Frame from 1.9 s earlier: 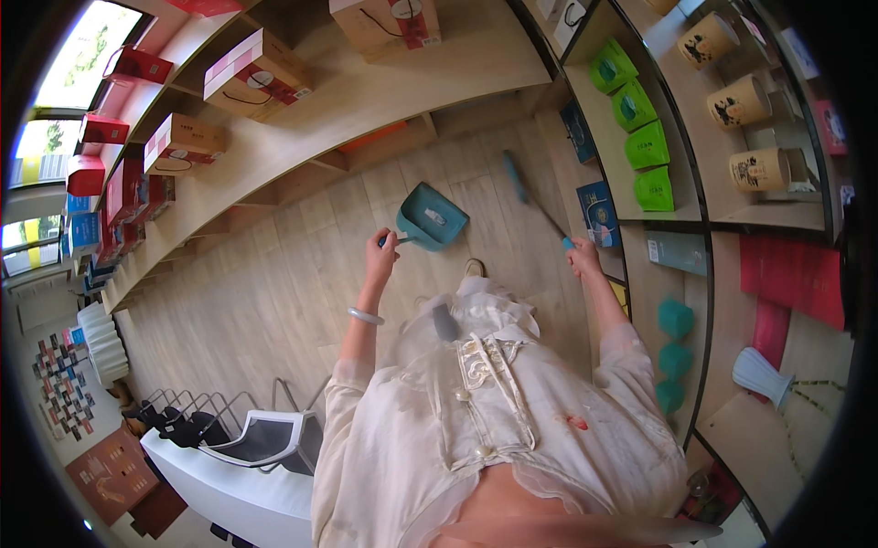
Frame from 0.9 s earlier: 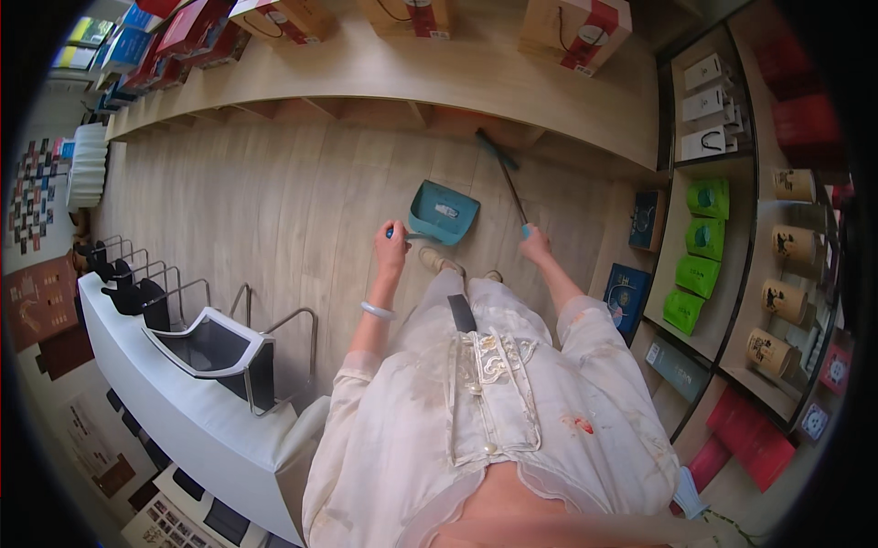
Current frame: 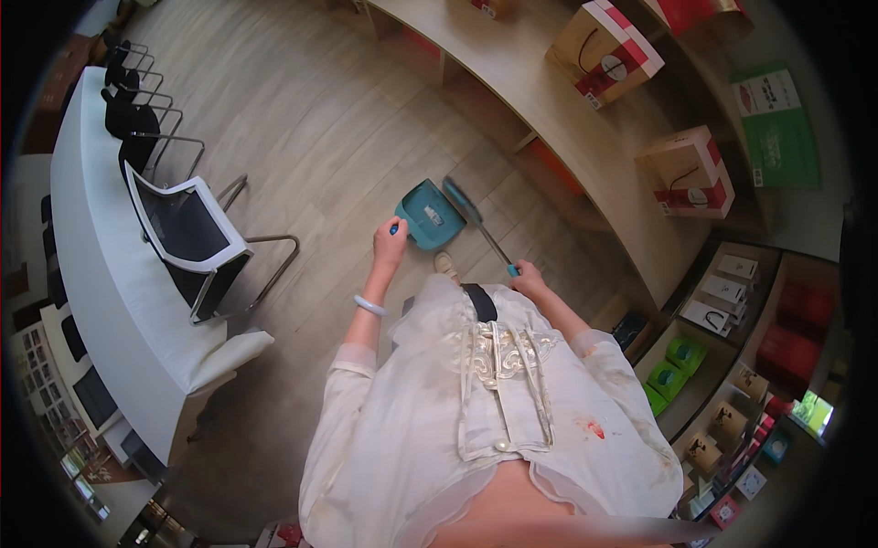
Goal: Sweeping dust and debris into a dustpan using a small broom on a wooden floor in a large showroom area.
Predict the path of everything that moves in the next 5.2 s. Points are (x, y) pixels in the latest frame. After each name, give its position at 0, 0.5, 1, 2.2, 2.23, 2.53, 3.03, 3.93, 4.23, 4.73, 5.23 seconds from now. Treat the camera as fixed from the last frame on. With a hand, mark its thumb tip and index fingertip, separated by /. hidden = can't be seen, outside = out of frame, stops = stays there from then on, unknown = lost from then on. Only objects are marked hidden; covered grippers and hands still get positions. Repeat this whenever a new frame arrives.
teal long-handled dustpan: (428, 216) (378, 230) (377, 206) (326, 122) (320, 124) (307, 151) (267, 146) (240, 88) (223, 84) (195, 91) (182, 95)
small teal broom with metal handle: (484, 233) (456, 163) (433, 180) (394, 64) (388, 64) (358, 122) (311, 75) (271, 29) (263, 68) (215, 58) (218, 69)
left hand: (402, 221)/(404, 232) (361, 254)/(368, 263) (358, 227)/(367, 235) (304, 167)/(316, 168) (301, 165)/(312, 167) (292, 170)/(303, 174) (265, 170)/(275, 173) (225, 121)/(232, 120) (208, 106)/(215, 106) (189, 114)/(195, 112) (173, 112)/(178, 110)
right hand: (516, 280)/(515, 267) (492, 217)/(490, 204) (508, 170)/(495, 160) (437, 69)/(432, 65) (433, 72)/(428, 68) (411, 101)/(406, 99) (348, 71)/(339, 68) (301, 23)/(299, 24) (293, 35)/(290, 40) (242, 37)/(240, 41) (234, 28)/(235, 35)

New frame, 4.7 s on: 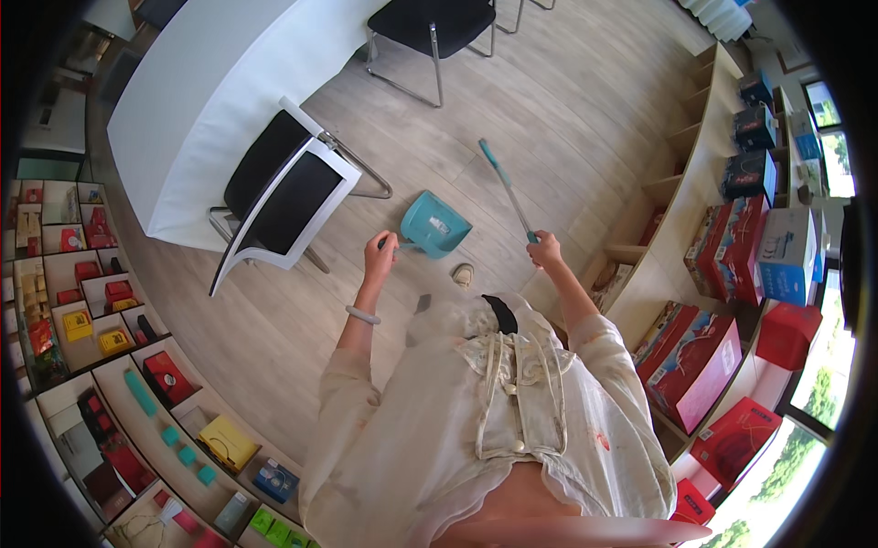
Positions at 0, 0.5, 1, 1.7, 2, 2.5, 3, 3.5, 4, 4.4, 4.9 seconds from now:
teal long-handled dustpan: (434, 226) (431, 196) (473, 118) (531, 72) (548, 63) (578, 48) (612, 62) (645, 66) (670, 94) (673, 95) (667, 88)
small teal broom with metal handle: (512, 196) (487, 215) (529, 134) (606, 113) (562, 110) (626, 138) (607, 126) (672, 141) (671, 132) (688, 123) (669, 129)
left hand: (394, 234)/(395, 246) (403, 189)/(404, 202) (436, 126)/(437, 137) (498, 62)/(496, 71) (527, 50)/(523, 58) (564, 42)/(556, 47) (607, 53)/(598, 55) (632, 56)/(626, 60) (661, 76)/(656, 82) stops
right hand: (530, 249)/(531, 235) (545, 244)/(539, 232) (546, 174)/(544, 162) (611, 152)/(613, 147) (585, 147)/(584, 143) (650, 184)/(647, 183) (618, 164)/(620, 162) (674, 167)/(674, 168) (692, 166)/(687, 165) (690, 151)/(689, 151) (697, 162)/(692, 157)

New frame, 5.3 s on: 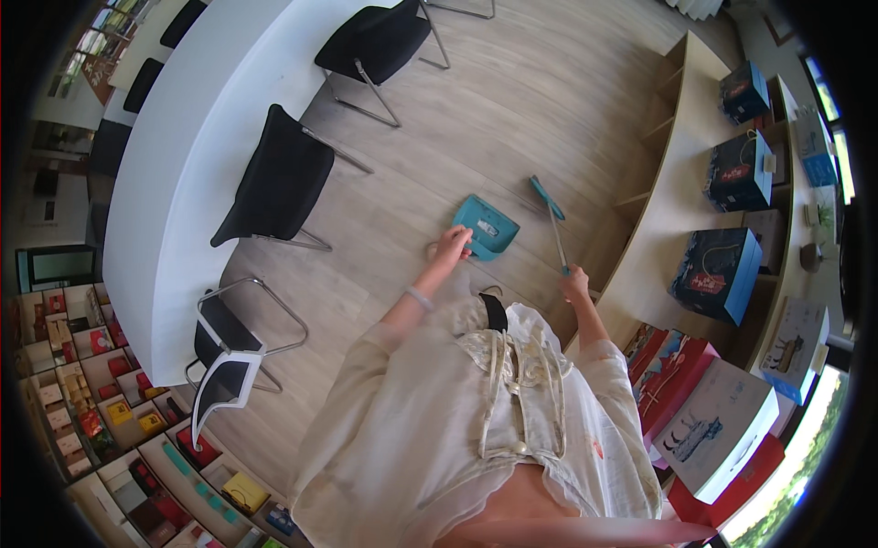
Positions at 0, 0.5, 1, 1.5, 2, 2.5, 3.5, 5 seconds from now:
teal long-handled dustpan: (484, 227) (424, 198) (372, 179) (363, 146) (388, 112) (437, 77) (473, 59) (504, 51)
small teal broom with metal handle: (554, 229) (517, 208) (431, 202) (458, 132) (445, 125) (465, 54) (514, 105) (602, 144)
left hand: (469, 231)/(466, 241) (422, 209)/(421, 216) (358, 180)/(357, 189) (343, 153)/(346, 159) (361, 127)/(363, 133) (394, 103)/(396, 106) (441, 58)/(439, 64) (485, 44)/(482, 50)
right hand: (564, 280)/(566, 268) (557, 258)/(555, 248) (478, 236)/(478, 225) (470, 179)/(475, 165) (506, 138)/(499, 131) (485, 84)/(484, 82) (533, 138)/(534, 132) (595, 173)/(599, 173)

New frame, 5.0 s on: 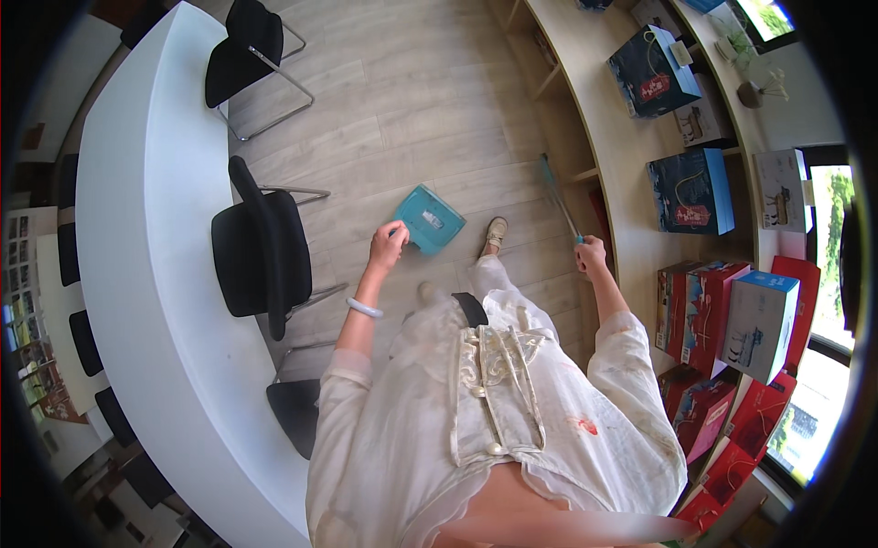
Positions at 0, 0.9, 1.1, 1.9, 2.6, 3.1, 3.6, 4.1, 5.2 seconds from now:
teal long-handled dustpan: (427, 221) (501, 140) (501, 134) (408, 101) (390, 67) (436, 31) (456, 16) (442, 10) (336, 13)
small teal broom with metal handle: (562, 207) (566, 125) (541, 142) (498, 107) (523, 78) (484, 71) (524, 23) (491, 37) (393, 4)
left hand: (403, 229)/(405, 239) (472, 152)/(476, 161) (482, 143)/(485, 152) (403, 111)/(406, 117) (388, 72)/(389, 81) (424, 32)/(426, 38) (438, 24)/(441, 29) (422, 13)/(425, 18) (323, 21)/(328, 26)
right hand: (579, 250)/(577, 239) (583, 167)/(581, 162) (566, 182)/(563, 171) (514, 144)/(515, 138) (549, 105)/(548, 101) (530, 102)/(525, 96) (544, 49)/(542, 45) (542, 48)/(533, 45) (434, 8)/(432, 8)

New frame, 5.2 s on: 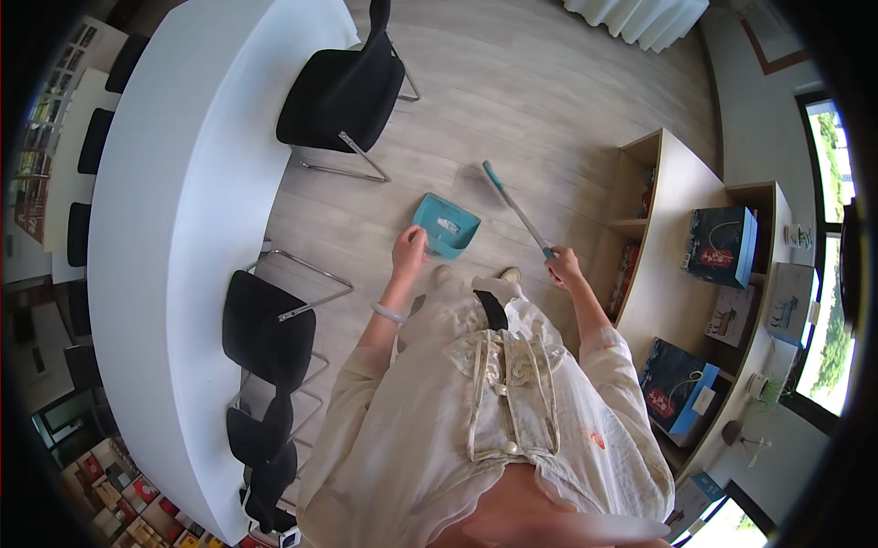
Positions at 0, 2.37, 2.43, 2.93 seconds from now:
teal long-handled dustpan: (444, 226) (528, 86) (531, 82) (569, 77)
small teal broom with metal handle: (517, 211) (537, 148) (536, 146) (640, 150)
left hand: (424, 232)/(426, 242) (507, 81)/(504, 88) (508, 78)/(505, 85) (548, 72)/(543, 78)
right hand: (547, 264)/(548, 252) (573, 188)/(571, 181) (572, 187)/(570, 180) (639, 185)/(638, 184)

